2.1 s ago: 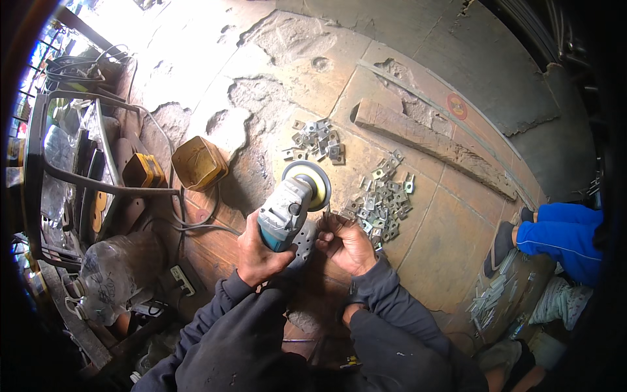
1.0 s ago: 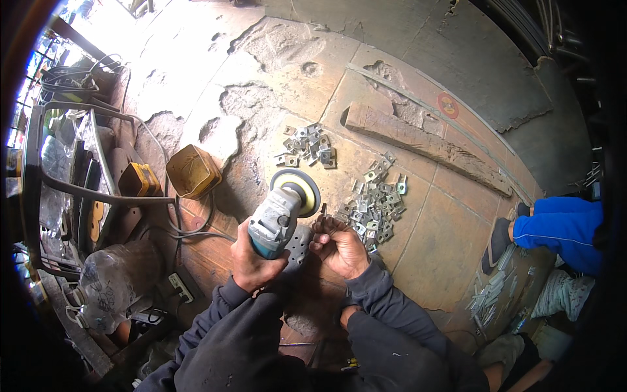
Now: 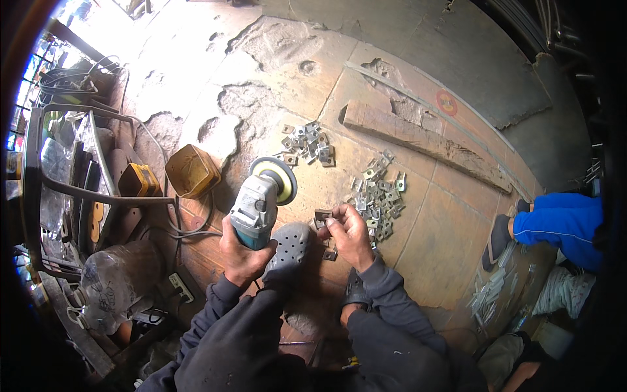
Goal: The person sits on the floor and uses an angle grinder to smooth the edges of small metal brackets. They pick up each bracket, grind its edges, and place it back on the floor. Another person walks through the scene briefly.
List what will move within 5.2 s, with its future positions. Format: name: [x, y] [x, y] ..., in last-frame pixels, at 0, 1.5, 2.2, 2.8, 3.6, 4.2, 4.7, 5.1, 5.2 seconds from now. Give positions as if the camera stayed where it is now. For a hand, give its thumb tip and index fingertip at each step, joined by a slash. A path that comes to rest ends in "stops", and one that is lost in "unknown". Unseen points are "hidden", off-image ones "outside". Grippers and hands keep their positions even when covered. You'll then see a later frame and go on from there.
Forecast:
teal and silver angle grinder: [257, 206] [281, 216] [228, 203] [228, 206] [243, 212] [275, 209] [285, 208] stops
small metal bracket: [322, 216] [326, 214] [319, 174] hidden hidden hidden hidden hidden hidden
small metal bracket: hidden hidden hidden hidden [377, 194] [346, 201] [332, 209] [324, 218] [324, 218]
left hand: [272, 241]/[245, 210] [284, 257]/[267, 217] [246, 242]/[227, 215] [241, 240]/[223, 213] [260, 249]/[237, 219] [282, 249]/[263, 211] [288, 251]/[271, 209] stops
right hand: [327, 220]/[325, 216] [326, 225]/[325, 206] [332, 178]/[335, 174] [367, 198]/[367, 191] [374, 204]/[379, 195] [349, 204]/[345, 196] [335, 212]/[337, 201] [327, 218]/[332, 205] [326, 218]/[331, 206]

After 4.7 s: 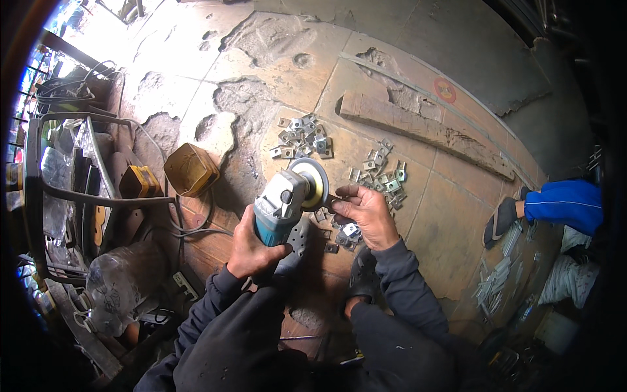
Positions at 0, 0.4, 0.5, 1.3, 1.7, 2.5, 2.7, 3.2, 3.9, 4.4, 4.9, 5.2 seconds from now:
teal and silver angle grinder: [283, 202] [282, 201] [280, 200] [274, 202] [272, 203] [269, 202] [256, 204] [250, 206] [272, 201] [267, 198] [260, 200] [266, 204]
small metal bracket: [331, 201] [323, 210] [323, 211] [324, 210] [323, 210] [324, 208] [306, 228] [311, 217] [321, 197] [316, 203] stops
right hand: [334, 204]/[336, 193] [326, 210]/[331, 197] [325, 211]/[330, 198] [325, 209]/[331, 199] [323, 213]/[335, 202] [321, 215]/[322, 203] [303, 229]/[307, 224] [311, 229]/[310, 224] [330, 200]/[321, 197] [322, 206]/[320, 208] [318, 207]/[317, 208] [316, 207]/[315, 205]

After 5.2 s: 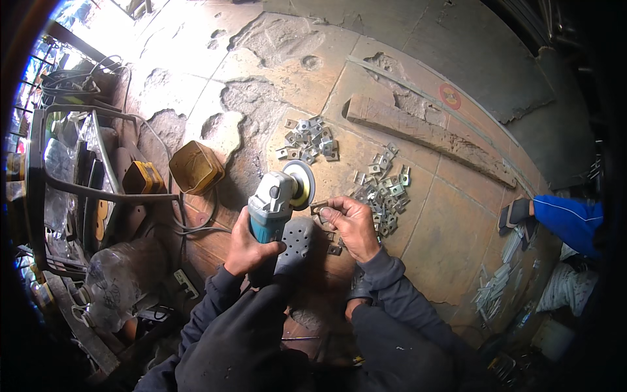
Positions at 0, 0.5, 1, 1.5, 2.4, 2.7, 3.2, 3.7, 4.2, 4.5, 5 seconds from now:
teal and silver angle grinder: [272, 204] [255, 205] [256, 206] [242, 202] [244, 205] [244, 206] [261, 208] [298, 205] stops
small metal bracket: [319, 208] [318, 222] hidden hidden hidden hidden [336, 211] [336, 199] [329, 202] stops
left hand: [282, 244]/[265, 207] [272, 241]/[253, 209] [269, 244]/[253, 212] [251, 231]/[240, 203] [254, 241]/[241, 212] [263, 240]/[245, 211] [271, 246]/[248, 210] [288, 236]/[272, 201] stops
right hand: [321, 209]/[321, 206] [313, 227]/[323, 227] [309, 235]/[315, 226] [299, 236]/[297, 229] [307, 234]/[307, 221] [310, 236]/[310, 219] [339, 211]/[330, 198] [333, 209]/[333, 194] [328, 209]/[328, 194] stops

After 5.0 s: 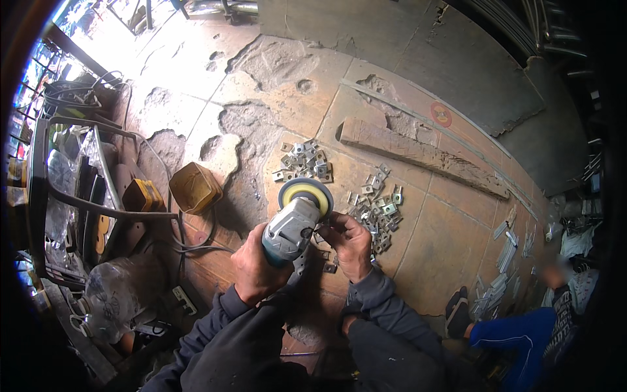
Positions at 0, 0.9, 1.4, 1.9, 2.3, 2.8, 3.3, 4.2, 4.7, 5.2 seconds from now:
teal and silver angle grinder: [292, 226] [286, 228] [292, 229] [294, 229] [293, 227] [272, 224] [284, 227] [290, 228] stops
small metal bracket: [323, 222] [322, 224] [328, 224] [327, 227] [328, 224] [334, 223] [336, 221] [333, 224] [330, 224] [324, 226]
left hand: [287, 256]/[268, 222] [285, 256]/[261, 224] [290, 260]/[267, 225] [290, 261]/[268, 226] [291, 259]/[270, 226] [282, 254]/[252, 223] [290, 265]/[268, 228] [291, 266]/[268, 225] stops
right hand: [321, 231]/[322, 216] [321, 233]/[323, 215] [323, 232]/[325, 216] [322, 231]/[324, 218] [323, 233]/[326, 216] [333, 233]/[336, 215] [335, 232]/[337, 214] [330, 231]/[330, 216] [327, 231]/[328, 215] [323, 231]/[324, 214]

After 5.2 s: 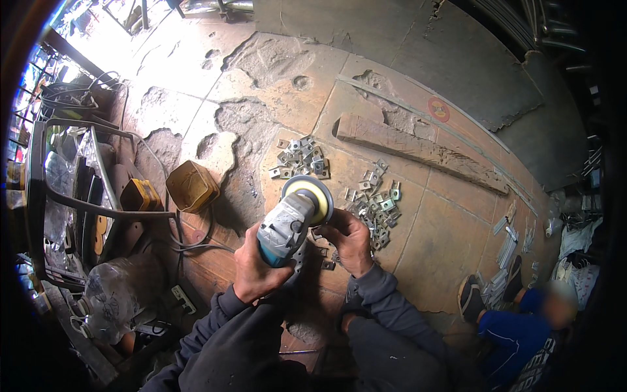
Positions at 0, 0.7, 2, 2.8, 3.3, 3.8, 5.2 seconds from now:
teal and silver angle grinder: [288, 223] [288, 219] [241, 200] [242, 199] [244, 203] [237, 215] [237, 215]
left hand: [290, 260]/[267, 221] [282, 249]/[261, 218] [235, 205]/[256, 194] [262, 221]/[257, 220] [264, 226]/[241, 224] [301, 235]/[267, 206] [434, 343]/[423, 306]
right hand: [320, 229]/[321, 212] [318, 226]/[318, 212] [252, 283]/[243, 239] [280, 271]/[260, 253] [472, 326]/[447, 307] [442, 364]/[461, 334] [474, 328]/[473, 309]

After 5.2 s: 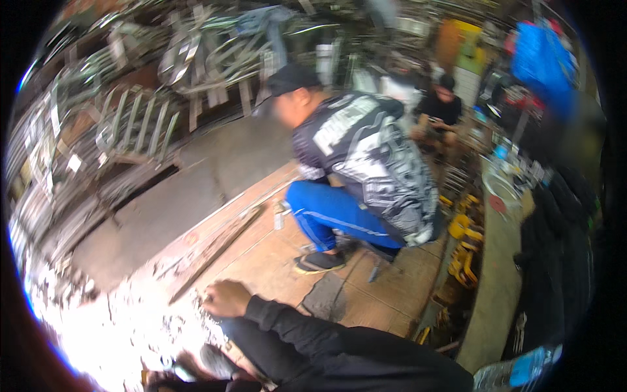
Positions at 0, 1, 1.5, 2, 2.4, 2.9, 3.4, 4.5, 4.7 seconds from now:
left hand: [231, 322]/[228, 317] [187, 385]/[169, 383] [184, 391]/[166, 388] outside outside outside [195, 388]/[173, 382] outside/[162, 391] [189, 385]/[169, 380]
right hand: [205, 302]/[213, 297] [238, 314]/[239, 308] outside outside outside outside outside outside outside

